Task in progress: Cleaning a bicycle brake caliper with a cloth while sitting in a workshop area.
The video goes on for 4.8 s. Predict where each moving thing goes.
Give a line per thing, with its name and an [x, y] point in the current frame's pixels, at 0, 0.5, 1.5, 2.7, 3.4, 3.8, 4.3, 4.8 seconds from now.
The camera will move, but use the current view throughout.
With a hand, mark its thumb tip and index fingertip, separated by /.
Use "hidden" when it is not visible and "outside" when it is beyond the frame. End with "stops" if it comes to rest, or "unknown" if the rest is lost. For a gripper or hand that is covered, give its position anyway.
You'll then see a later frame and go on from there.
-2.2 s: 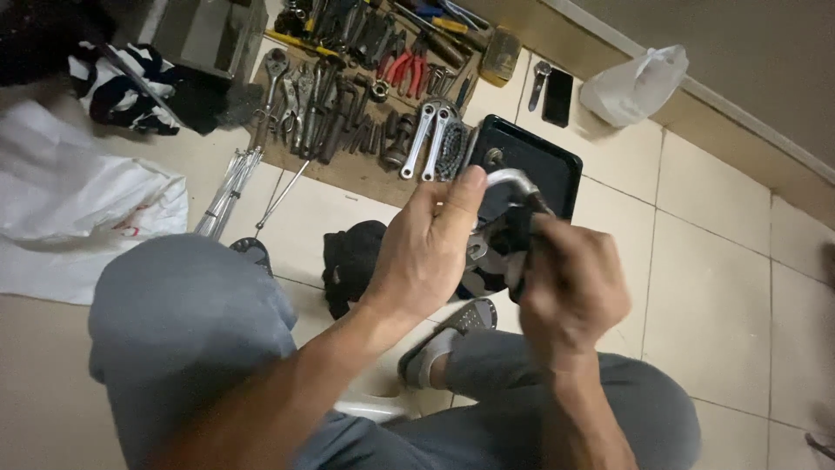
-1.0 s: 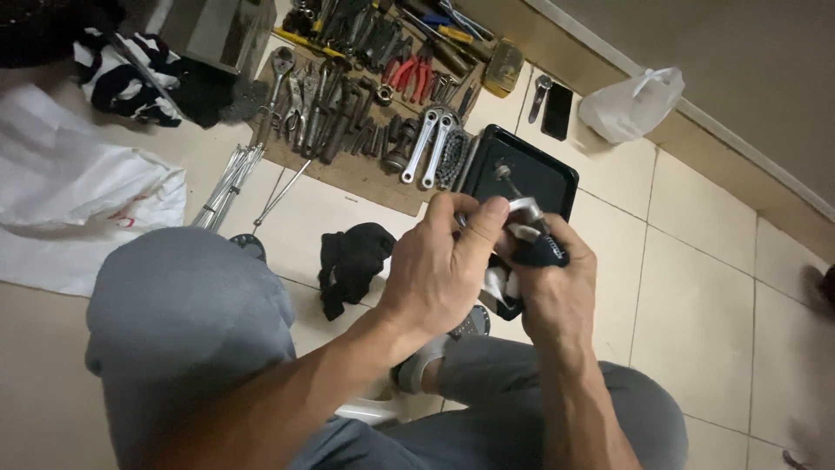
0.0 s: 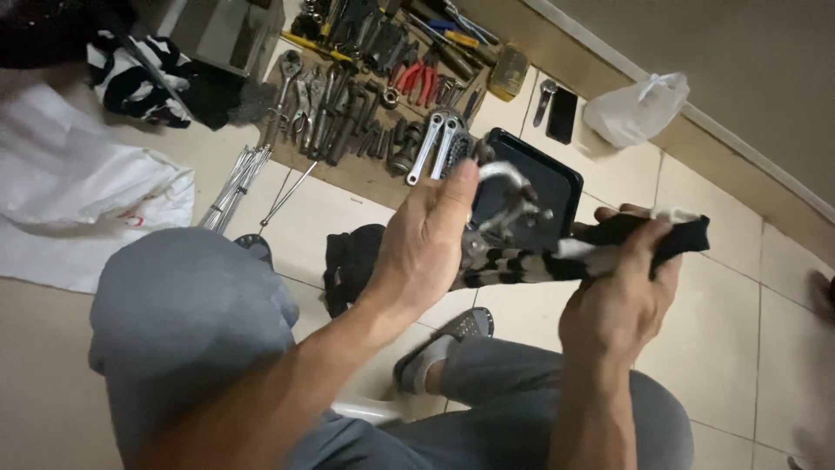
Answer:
silver bicycle brake caliper: [502, 202] [466, 180] [436, 156] [458, 176] [473, 203] [485, 220] [499, 251] [497, 259]
black-and-white patterned cloth: [600, 251] [431, 300] [507, 172] [532, 200] [551, 208] [534, 215] [539, 207] [540, 209]
left hand: [462, 173]/[470, 245] [426, 148]/[425, 202] [411, 134]/[406, 168] [461, 177]/[433, 180] [490, 229]/[440, 177] [506, 245]/[458, 191] [518, 270]/[468, 212] [523, 275]/[470, 211]
right hand: [666, 223]/[642, 212] [434, 286]/[454, 286] [500, 231]/[531, 173] [513, 213]/[509, 176] [556, 206]/[536, 189] [527, 213]/[511, 222] [518, 208]/[517, 191] [515, 207]/[516, 194]

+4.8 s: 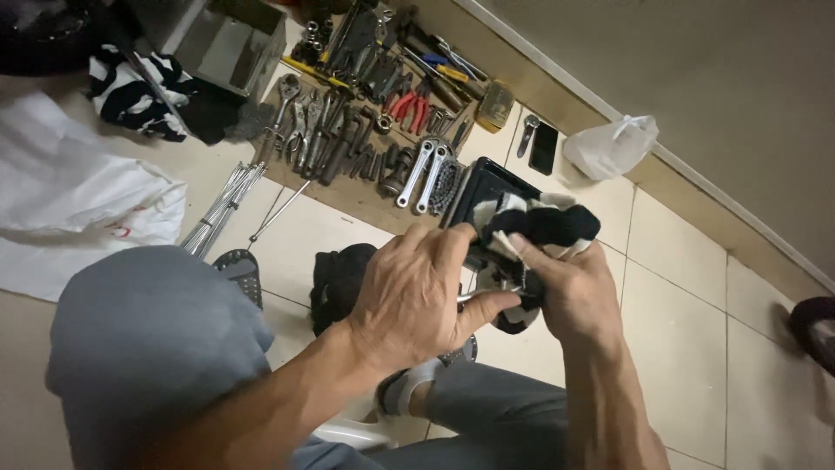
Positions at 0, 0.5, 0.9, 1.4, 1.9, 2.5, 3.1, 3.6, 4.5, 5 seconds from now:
silver bicycle brake caliper: [493, 285] [503, 280] [508, 287] [488, 305] [532, 319] [502, 305] [489, 313] [493, 330] [494, 307] [498, 307]
black-and-white patterned cloth: [532, 240] [568, 226] [565, 233] [522, 255] [600, 266] [592, 255] [552, 290] [544, 311] [579, 266] [548, 273]
left hand: [517, 301]/[469, 239] [519, 300]/[473, 239] [523, 320]/[485, 248] [511, 331]/[470, 267] [483, 252]/[511, 310] [511, 320]/[476, 276] [508, 343]/[477, 279] [513, 362]/[476, 309] [512, 328]/[472, 283] [518, 324]/[487, 289]
right hand: [510, 237]/[510, 225] [563, 208]/[540, 213] [553, 238]/[567, 203] [514, 250]/[515, 261] [586, 264]/[597, 255] [585, 245]/[596, 198] [547, 293]/[535, 265] [531, 298]/[525, 295] [596, 218]/[585, 232] [543, 253]/[535, 243]

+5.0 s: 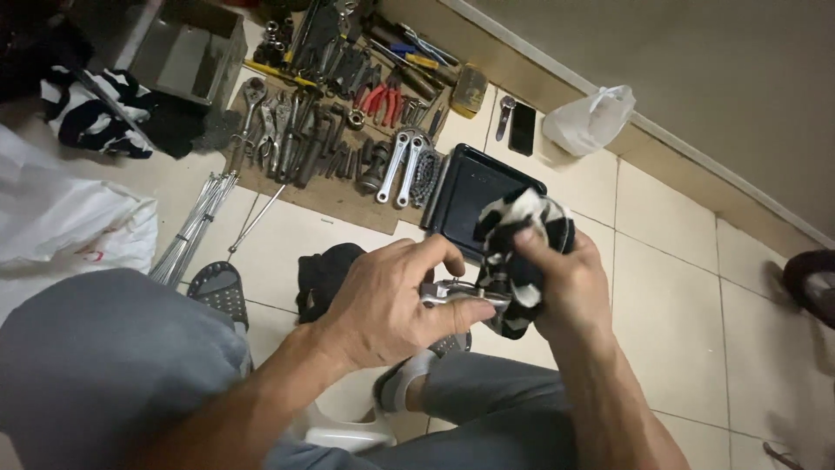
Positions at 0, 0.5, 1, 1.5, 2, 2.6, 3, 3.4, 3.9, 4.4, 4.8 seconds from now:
silver bicycle brake caliper: [467, 294] [469, 292] [470, 267] [468, 261] [461, 261] [459, 236] [472, 238] [467, 228] [481, 256] [476, 243] [464, 230]
black-and-white patterned cloth: [522, 255] [544, 265] [546, 267] [524, 269] [522, 252] [537, 255] [559, 256] [568, 246] [528, 266] [552, 260] [544, 250]
left hand: [486, 310]/[457, 277] [482, 307]/[455, 311] [468, 278]/[435, 301] [465, 277]/[426, 281] [468, 273]/[418, 283] [425, 209]/[425, 266] [399, 188]/[446, 231] [387, 192]/[447, 227] [488, 306]/[471, 256] [427, 236]/[472, 261] [418, 230]/[459, 249]
right hand: [513, 235]/[507, 225] [533, 281]/[526, 285] [540, 274]/[542, 261] [510, 283]/[512, 291] [516, 245]/[517, 252] [566, 210]/[558, 241] [583, 209]/[574, 224] [551, 230]/[544, 253] [530, 218]/[528, 241] [556, 250]/[538, 230] [553, 237]/[538, 207]

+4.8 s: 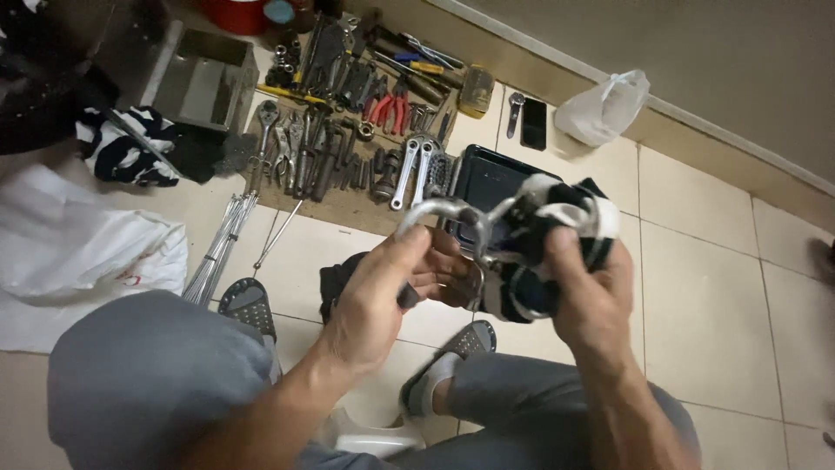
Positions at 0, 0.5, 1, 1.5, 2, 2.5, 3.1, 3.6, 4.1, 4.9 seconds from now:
silver bicycle brake caliper: [466, 232] [474, 252] [483, 259] [476, 256] [463, 247] [475, 281] [469, 290] [476, 290] [458, 276] [480, 278]
black-and-white patterned cloth: [548, 245] [537, 256] [541, 266] [530, 266] [535, 235] [522, 254] [523, 254] [519, 258] [515, 251] [523, 269]
left hand: [419, 235]/[463, 251] [456, 273]/[477, 276] [470, 287]/[487, 285] [463, 275]/[488, 261] [449, 265]/[466, 263] [485, 321]/[465, 282] [477, 325]/[463, 291] [477, 326]/[461, 290] [463, 307]/[452, 307] [476, 328]/[461, 289]
right hand: [555, 233]/[540, 203] [523, 239]/[521, 252] [532, 239]/[525, 241] [526, 246]/[529, 240] [513, 225]/[511, 225] [510, 229]/[507, 243] [510, 248]/[504, 243] [513, 242]/[513, 267] [503, 241]/[487, 238] [516, 239]/[512, 247]

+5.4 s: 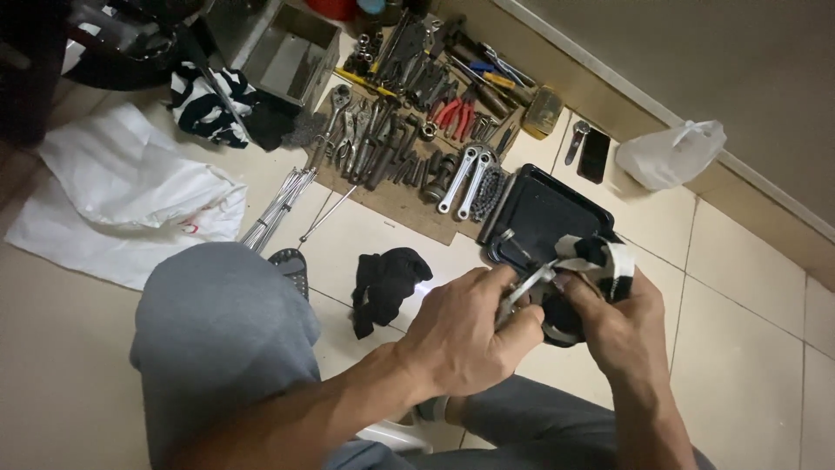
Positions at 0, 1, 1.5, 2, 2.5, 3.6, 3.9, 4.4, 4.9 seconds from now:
silver bicycle brake caliper: [528, 283] [533, 289] [580, 302] [565, 284] [553, 271] [559, 298] [566, 296] [577, 300] [566, 293]
black-and-white patterned cloth: [584, 281] [603, 312] [671, 315] [673, 292] [634, 286] [632, 299] [651, 308] [653, 311] [667, 298]
left hand: [534, 311]/[514, 317] [516, 275]/[522, 311] [534, 276]/[560, 321] [515, 263]/[544, 300] [547, 281]/[552, 307] [564, 340]/[545, 353] [537, 305]/[554, 340] [535, 297]/[557, 335] [537, 304]/[546, 337]
right hand: [563, 278]/[563, 250] [591, 318]/[587, 327] [676, 312]/[660, 296] [652, 299]/[657, 262] [627, 255]/[620, 244] [609, 294]/[609, 264] [642, 313]/[633, 274] [651, 315]/[638, 281] [654, 295]/[641, 266]

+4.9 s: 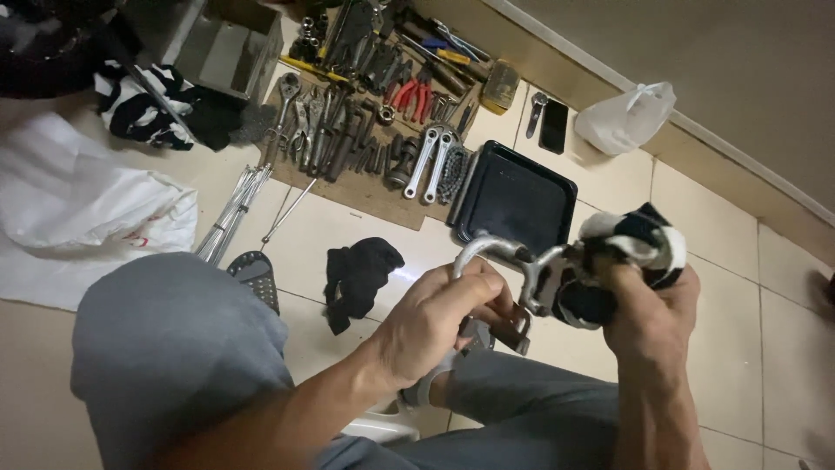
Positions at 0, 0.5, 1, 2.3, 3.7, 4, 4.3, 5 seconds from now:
silver bicycle brake caliper: [522, 268] [520, 285] [517, 291] [508, 286] [507, 243] [498, 223] [496, 229] [484, 262]
black-and-white patterned cloth: [620, 261] [584, 260] [566, 255] [557, 258] [555, 292] [529, 294] [534, 290] [560, 273]
left hand: [494, 282]/[506, 314] [521, 322]/[505, 328] [521, 328]/[503, 320] [515, 319]/[503, 319] [488, 259]/[512, 253] [504, 259]/[516, 228] [491, 235]/[489, 224] [472, 280]/[481, 253]
right hand: [607, 260]/[593, 233] [584, 231]/[580, 241] [548, 245]/[553, 252] [536, 243]/[542, 249] [526, 262]/[535, 278] [507, 259]/[510, 278] [517, 262]/[531, 285] [523, 279]/[543, 254]

